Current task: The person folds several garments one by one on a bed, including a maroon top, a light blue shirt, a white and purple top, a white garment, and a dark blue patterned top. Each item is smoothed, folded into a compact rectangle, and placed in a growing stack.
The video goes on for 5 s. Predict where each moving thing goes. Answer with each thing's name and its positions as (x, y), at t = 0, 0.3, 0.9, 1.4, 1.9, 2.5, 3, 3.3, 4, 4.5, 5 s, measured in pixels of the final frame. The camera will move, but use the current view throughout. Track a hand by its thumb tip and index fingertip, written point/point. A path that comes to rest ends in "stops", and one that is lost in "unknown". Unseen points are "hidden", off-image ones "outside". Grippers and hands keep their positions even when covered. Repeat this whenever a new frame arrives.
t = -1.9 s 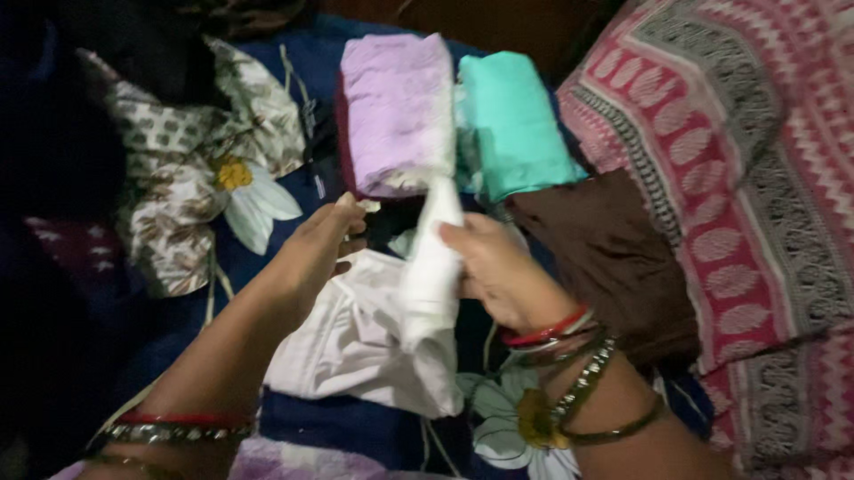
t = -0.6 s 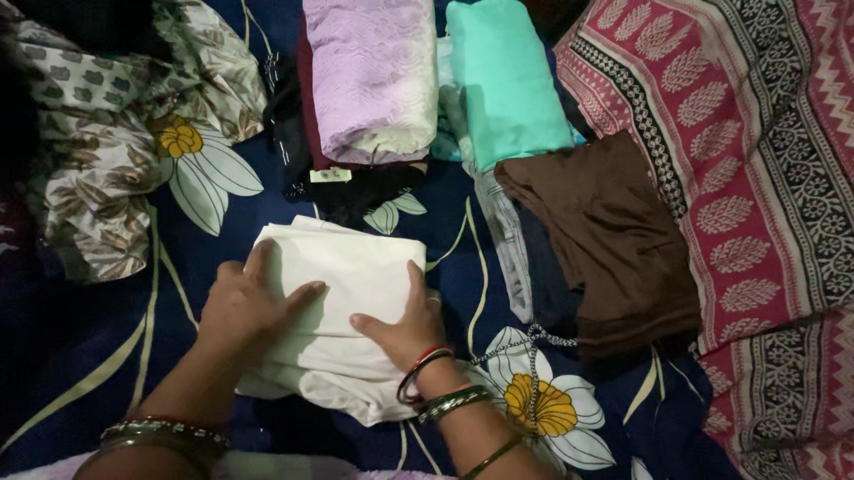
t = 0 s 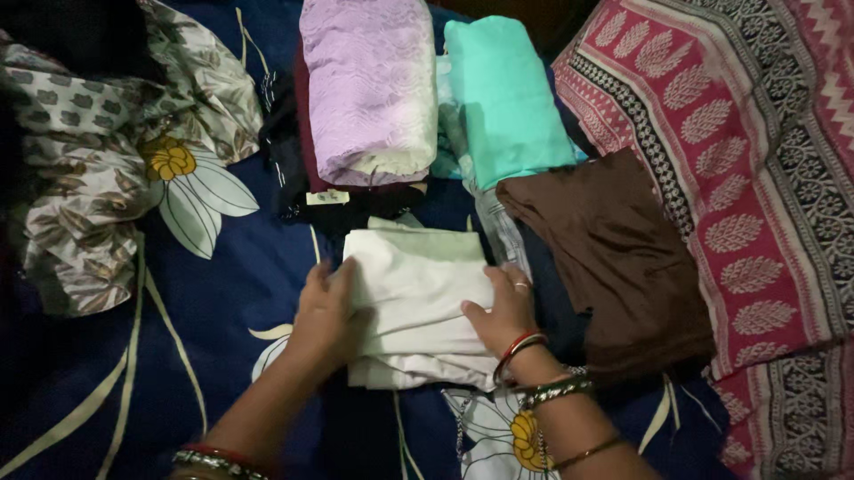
cream leaf-print garment: (107, 147) (107, 147) (107, 147) (107, 147) (107, 147) (107, 147) (102, 127) (108, 131) outside outside outside
left hand: (372, 312)/(351, 258) (425, 318)/(410, 261) (413, 335)/(394, 263) (409, 308)/(375, 252) (411, 310)/(376, 248) (316, 308)/(309, 275) (175, 289)/(163, 240) (149, 278)/(134, 211) (200, 144)/(214, 132) (262, 104)/(283, 99) (197, 130)/(185, 119)
right hand: (462, 301)/(484, 261) (421, 283)/(440, 245) (410, 293)/(432, 257) (414, 293)/(441, 257) (414, 284)/(446, 252) (422, 297)/(448, 263) (420, 305)/(430, 275) (485, 283)/(484, 259) (341, 255)/(339, 187) (283, 156)/(272, 146) (252, 171)/(255, 149)

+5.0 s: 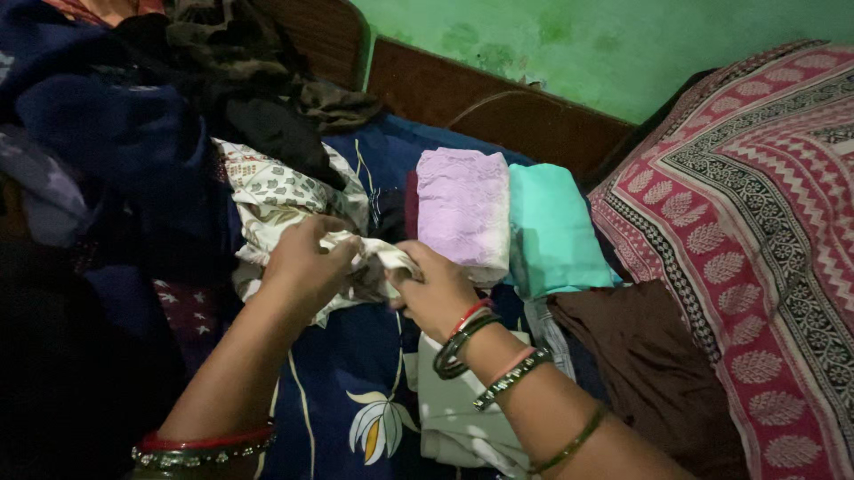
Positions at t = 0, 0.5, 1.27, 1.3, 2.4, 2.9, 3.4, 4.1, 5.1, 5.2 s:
cream leaf-print garment: (294, 213) (285, 267) hidden hidden hidden hidden hidden hidden hidden hidden
dark blue patterned garment: (133, 200) (142, 213) (179, 204) (180, 208) outside hidden hidden hidden hidden hidden
left hand: (355, 243)/(340, 232) (243, 280)/(215, 267) (438, 214)/(447, 178) (450, 215)/(458, 175) outside outside unknown
right hand: (386, 274)/(385, 258) (319, 330)/(324, 300) (357, 246)/(371, 189) (366, 238)/(371, 186) unknown

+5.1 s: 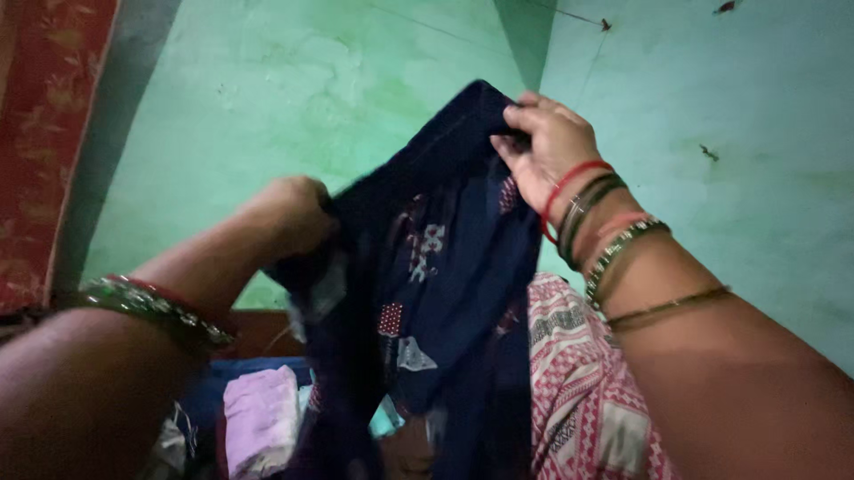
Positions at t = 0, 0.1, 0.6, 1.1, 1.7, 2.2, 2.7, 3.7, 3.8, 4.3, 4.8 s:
dark blue patterned garment: (427, 293) (403, 284) (377, 286) (347, 281) (416, 264) (338, 296) (319, 291) (333, 278) (329, 279) (323, 328) (305, 337)
left hand: (335, 228)/(325, 216) (303, 180)/(297, 163) (333, 98)/(320, 91) (357, 105)/(371, 53) outside (259, 133)/(264, 134) (220, 139)/(193, 128) (245, 154)/(251, 145) (252, 151)/(250, 139) (220, 194)/(223, 196) (234, 225)/(246, 218)
right hand: (513, 111)/(518, 90) (499, 132)/(514, 105) (490, 180)/(539, 136) (398, 259)/(396, 266) (446, 121)/(437, 122) (505, 180)/(503, 171) (427, 225)/(439, 126) (486, 187)/(420, 169) (479, 179)/(428, 161) (458, 232)/(422, 191) (457, 224)/(390, 211)

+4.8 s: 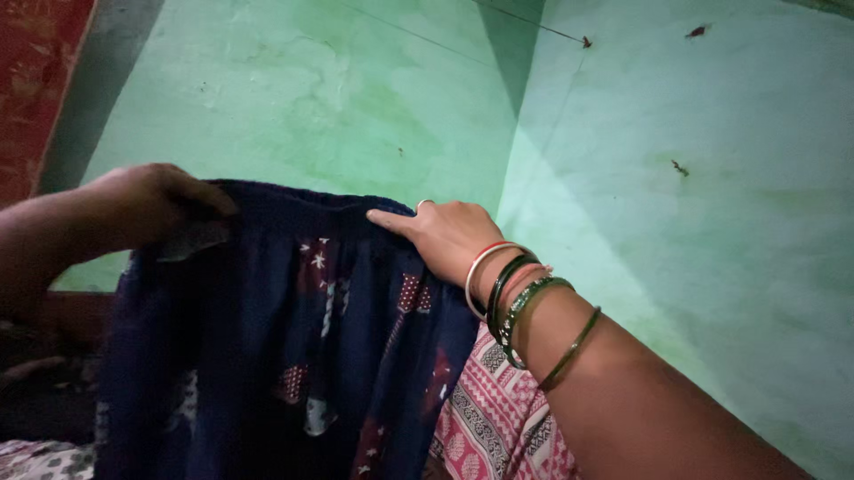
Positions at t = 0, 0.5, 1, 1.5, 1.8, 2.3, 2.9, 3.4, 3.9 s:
dark blue patterned garment: (280, 340) (318, 349) (317, 347) (326, 321) (372, 287) (439, 272) (437, 269) (452, 264) (350, 302)
left hand: (210, 225)/(223, 219) (226, 231)/(248, 238) (352, 230)/(366, 204) (362, 196)/(339, 169) (365, 251)/(359, 212) (392, 251)/(400, 234) (347, 218)/(343, 219) (392, 255)/(406, 249) (171, 148)/(167, 128)
right hand: (435, 230)/(370, 216) (432, 282)/(399, 256) (356, 236)/(352, 181) (377, 189)/(371, 180) (423, 115)/(423, 98) (456, 79)/(516, 15) (476, 71)/outside (492, 72)/(542, 6) (558, 184)/(529, 146)

